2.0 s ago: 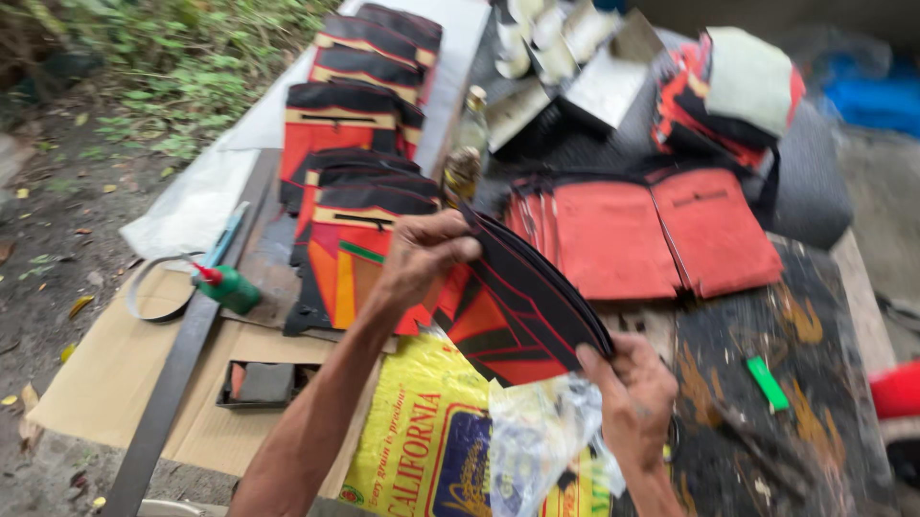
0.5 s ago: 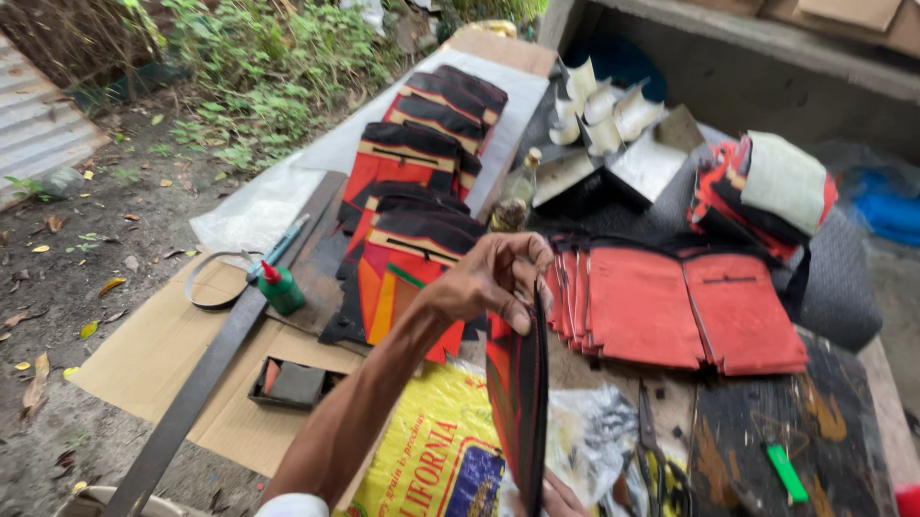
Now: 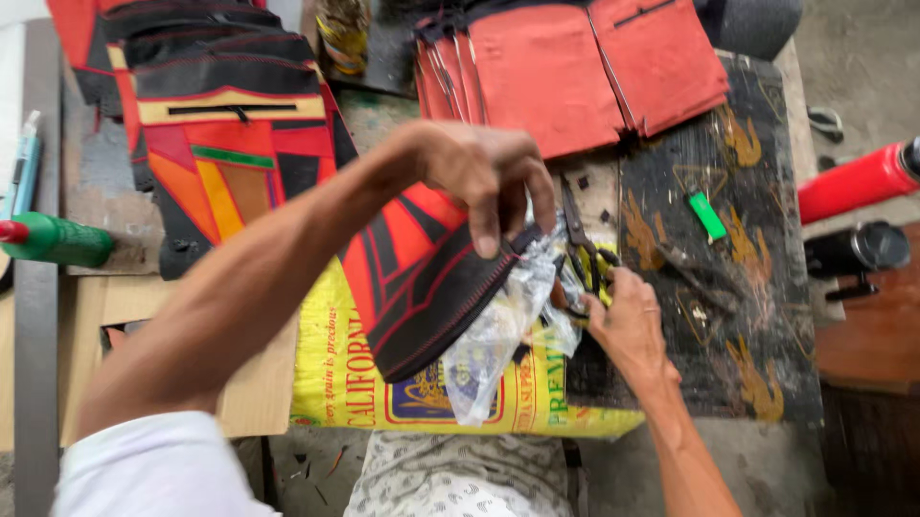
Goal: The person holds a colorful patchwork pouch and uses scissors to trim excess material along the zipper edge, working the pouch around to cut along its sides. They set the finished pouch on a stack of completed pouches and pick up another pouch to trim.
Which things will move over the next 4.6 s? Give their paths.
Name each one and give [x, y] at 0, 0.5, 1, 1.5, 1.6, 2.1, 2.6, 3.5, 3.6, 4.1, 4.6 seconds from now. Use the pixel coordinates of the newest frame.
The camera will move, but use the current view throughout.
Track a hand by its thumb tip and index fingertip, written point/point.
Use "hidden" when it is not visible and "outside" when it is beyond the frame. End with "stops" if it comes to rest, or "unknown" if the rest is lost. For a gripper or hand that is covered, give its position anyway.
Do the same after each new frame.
red and black patchwork pouch: [424, 273] [441, 294] [443, 307] [446, 305] [446, 305] [446, 305] [432, 292] [386, 315] [386, 314] [435, 302] [419, 295]
large metal scissors: [582, 258] [648, 364] [615, 419] [620, 406] [624, 408] [632, 410] [652, 354] [631, 343] stops
left hand: [484, 260]/[548, 236] [509, 288]/[553, 283] [510, 320]/[568, 307] [512, 329]/[566, 315] [512, 328]/[567, 315] [514, 330]/[565, 319] [495, 315]/[550, 291] [452, 344]/[458, 315] [457, 348]/[462, 320] [514, 307]/[548, 267] [490, 313]/[519, 278]
right hand: [590, 295]/[606, 279] [656, 441]/[630, 393] [617, 469]/[622, 421] [603, 432]/[623, 436] [604, 430]/[628, 439] [628, 432]/[642, 433] [643, 394]/[651, 397] [571, 299]/[578, 260] [571, 301]/[576, 261] [539, 304]/[528, 294] [583, 291]/[574, 284]

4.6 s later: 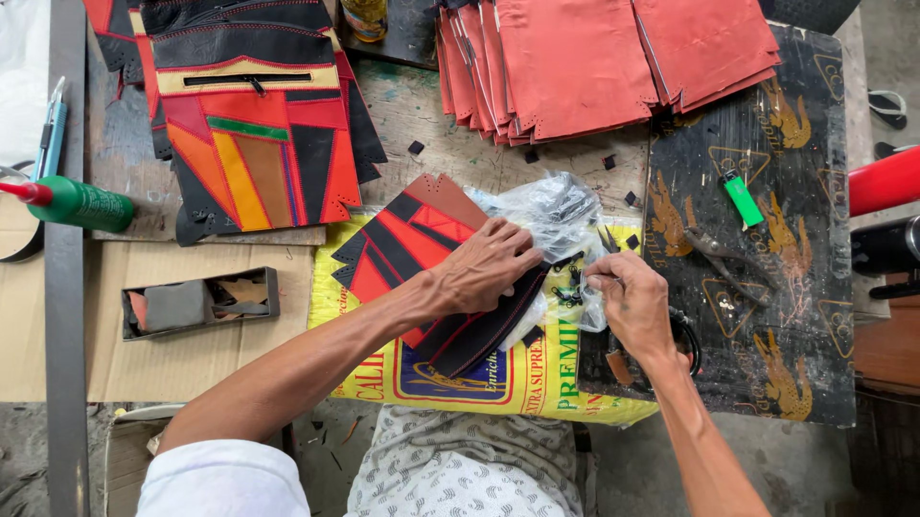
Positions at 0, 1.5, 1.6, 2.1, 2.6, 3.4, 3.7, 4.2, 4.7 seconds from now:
red and black patchwork pouch: [431, 273] [438, 282] [438, 282] [435, 281] [429, 281] [426, 281] [425, 283] [424, 276] [398, 281]
clear plastic bag: [546, 237] [546, 237] [546, 237] [546, 237] [546, 237] [546, 237] [546, 237] [546, 237] [592, 251]
small black zipper slider: hidden [540, 251] [539, 251] [537, 250] [523, 253] [510, 249] [508, 250] [474, 249] [400, 145]
left hand: [503, 295]/[535, 260] [525, 260]/[522, 259] [526, 261]/[521, 259] [526, 261]/[518, 258] [509, 266]/[512, 258] [493, 267]/[499, 251] [492, 264]/[496, 256] [449, 255]/[457, 244] [259, 2]/[257, 8]
right hand: [601, 276]/[592, 269] [560, 253]/[552, 238] [558, 254]/[551, 239] [549, 255]/[546, 239] [543, 262]/[537, 232] [523, 260]/[516, 238] [519, 262]/[513, 238] [568, 293]/[539, 269] [629, 201]/[633, 176]

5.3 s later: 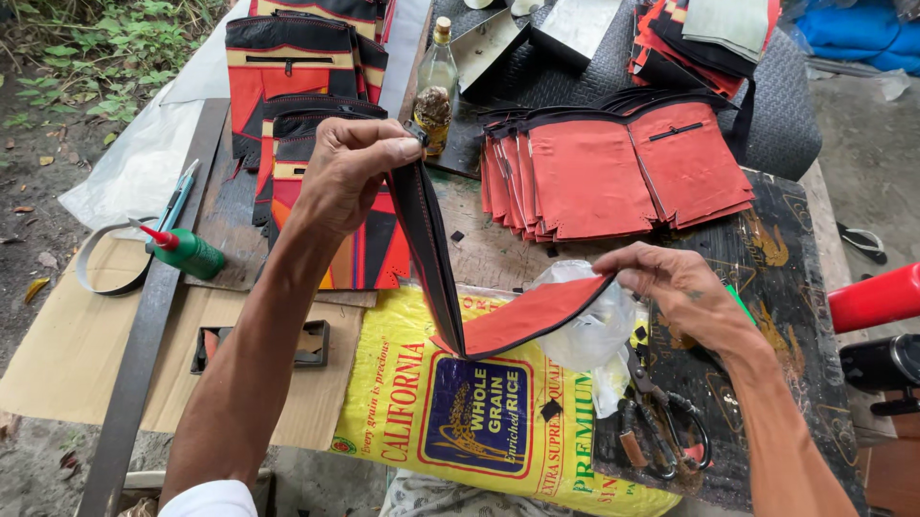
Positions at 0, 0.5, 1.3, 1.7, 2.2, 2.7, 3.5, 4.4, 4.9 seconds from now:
red and black patchwork pouch: [460, 309] [445, 280] [503, 330] [512, 350] [511, 355] [512, 362] [518, 371] [517, 363] [531, 361]
clear plastic bag: [586, 323] [586, 350] [580, 378] stops
small black zipper slider: [415, 132] [370, 111] [519, 231] [540, 268] [542, 280] [545, 289] [549, 288] [555, 288] [562, 281]
left hand: [413, 146]/[415, 146] [357, 123]/[366, 124] [512, 240]/[510, 244] [529, 278]/[527, 276] [532, 293]/[527, 292] [535, 301]/[544, 287] [544, 287]/[545, 293] [541, 270]/[542, 278] [544, 254]/[547, 267]
right hand: [618, 270]/[597, 266] [607, 334]/[601, 313] [555, 258]/[546, 254] [563, 296]/[579, 261] [561, 304]/[573, 265] [561, 304]/[564, 277] [560, 297]/[560, 286] [590, 288]/[602, 254] [571, 286]/[574, 281]

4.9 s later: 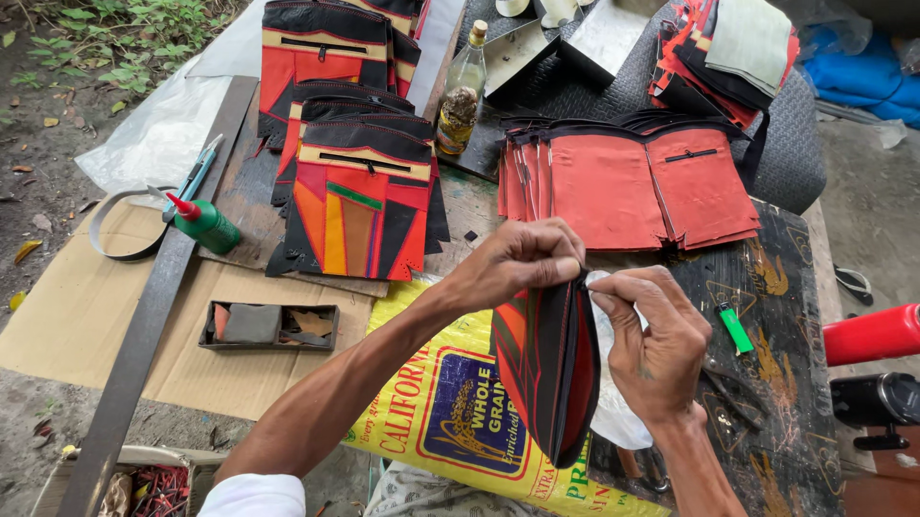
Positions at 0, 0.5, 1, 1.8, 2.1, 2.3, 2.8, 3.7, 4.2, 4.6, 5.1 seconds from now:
red and black patchwork pouch: [546, 362] [512, 269] [511, 269] [502, 290] [494, 303] [496, 307] [511, 297] [489, 326] [486, 337] [499, 333] [495, 320]
small black zipper slider: [585, 286] [528, 333] hidden hidden hidden hidden hidden hidden hidden hidden hidden
left hand: [568, 259]/[568, 272] [524, 168]/[524, 182] [517, 168]/[515, 182] [508, 196]/[511, 228] [519, 242]/[514, 248] [523, 244]/[520, 253] [531, 252]/[536, 251] [552, 263]/[549, 268] [536, 271]/[539, 272] [560, 292]/[561, 288] [567, 295]/[565, 294]
right hand: [593, 292]/[597, 287] [541, 325]/[543, 320] [539, 339]/[540, 325] [595, 290]/[597, 284] [537, 282]/[549, 260] [536, 263]/[544, 260] [561, 277]/[579, 263] [577, 291]/[570, 263] [558, 309]/[555, 277] [586, 285]/[576, 275] [584, 276]/[591, 283]

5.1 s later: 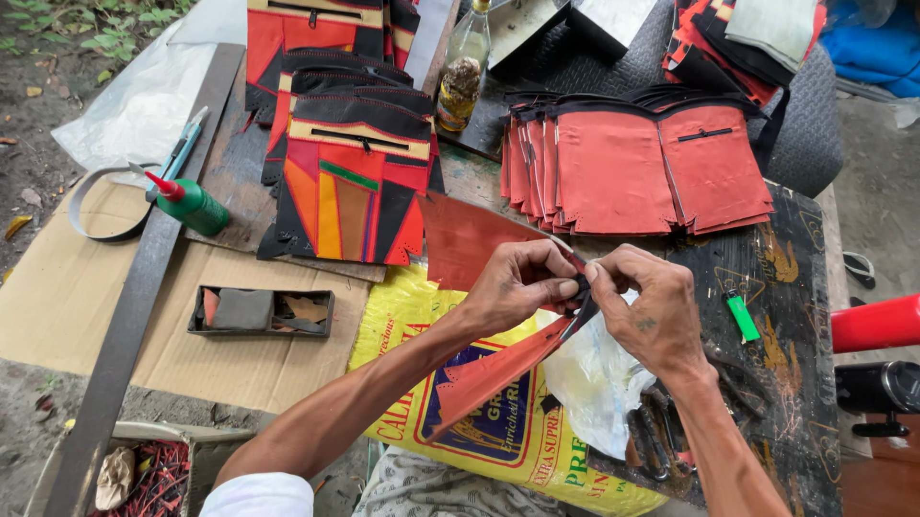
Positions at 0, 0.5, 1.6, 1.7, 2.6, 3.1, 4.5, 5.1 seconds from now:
red and black patchwork pouch: [496, 309] [507, 286] [508, 293] [506, 297] [549, 303] [549, 311] [520, 271] [451, 330]
left hand: [573, 284]/[570, 282] [572, 272]/[570, 267] [580, 290]/[590, 282] [573, 290]/[586, 295] [556, 279]/[557, 270] [558, 288]/[559, 277] [472, 171]/[477, 178] [492, 227]/[492, 221]
right hand: [592, 264]/[599, 272] [607, 265]/[592, 264] [583, 284]/[590, 266] [584, 282]/[589, 269] [626, 292]/[626, 279] [628, 304]/[629, 288] [593, 262]/[597, 242] [689, 394]/[690, 387]

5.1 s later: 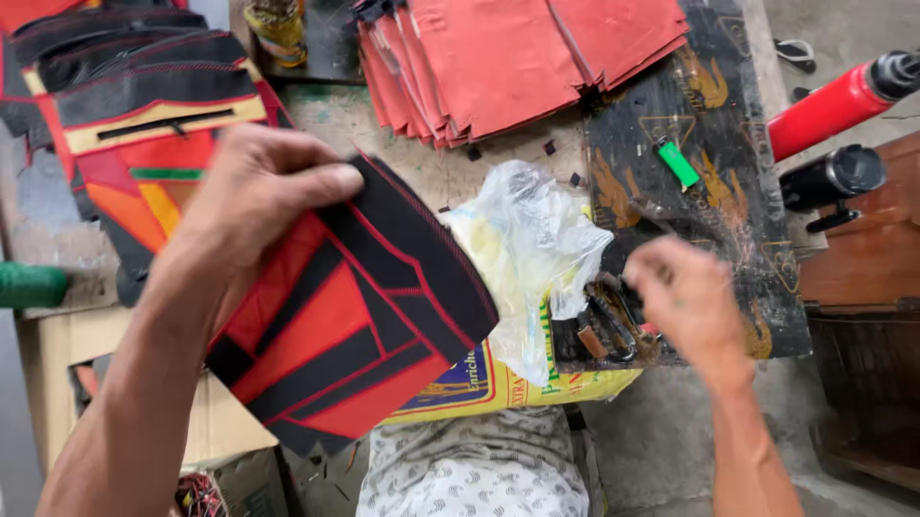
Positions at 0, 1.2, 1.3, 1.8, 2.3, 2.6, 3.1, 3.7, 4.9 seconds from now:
red and black patchwork pouch: [352, 316] [389, 346] [389, 350] [393, 348] [395, 351] [395, 349] [354, 233] [378, 212] [383, 217]
large metal scissors: [611, 309] [583, 254] [578, 254] [577, 252] [581, 250] [581, 249] [642, 246] [623, 279] [611, 266]
left hand: [348, 182]/[350, 173] [432, 247]/[456, 225] [434, 248]/[458, 226] [437, 249]/[461, 227] [439, 247]/[462, 224] [437, 247]/[459, 222] [417, 217]/[435, 191] [466, 271]/[455, 267] [477, 271]/[473, 261]
right hand: [636, 271]/[636, 262] [598, 280]/[610, 245] [596, 278]/[609, 248] [592, 268]/[614, 251] [596, 259]/[618, 253] [597, 260]/[620, 255] [612, 259]/[637, 252] [644, 299]/[664, 277] [633, 278]/[663, 275]

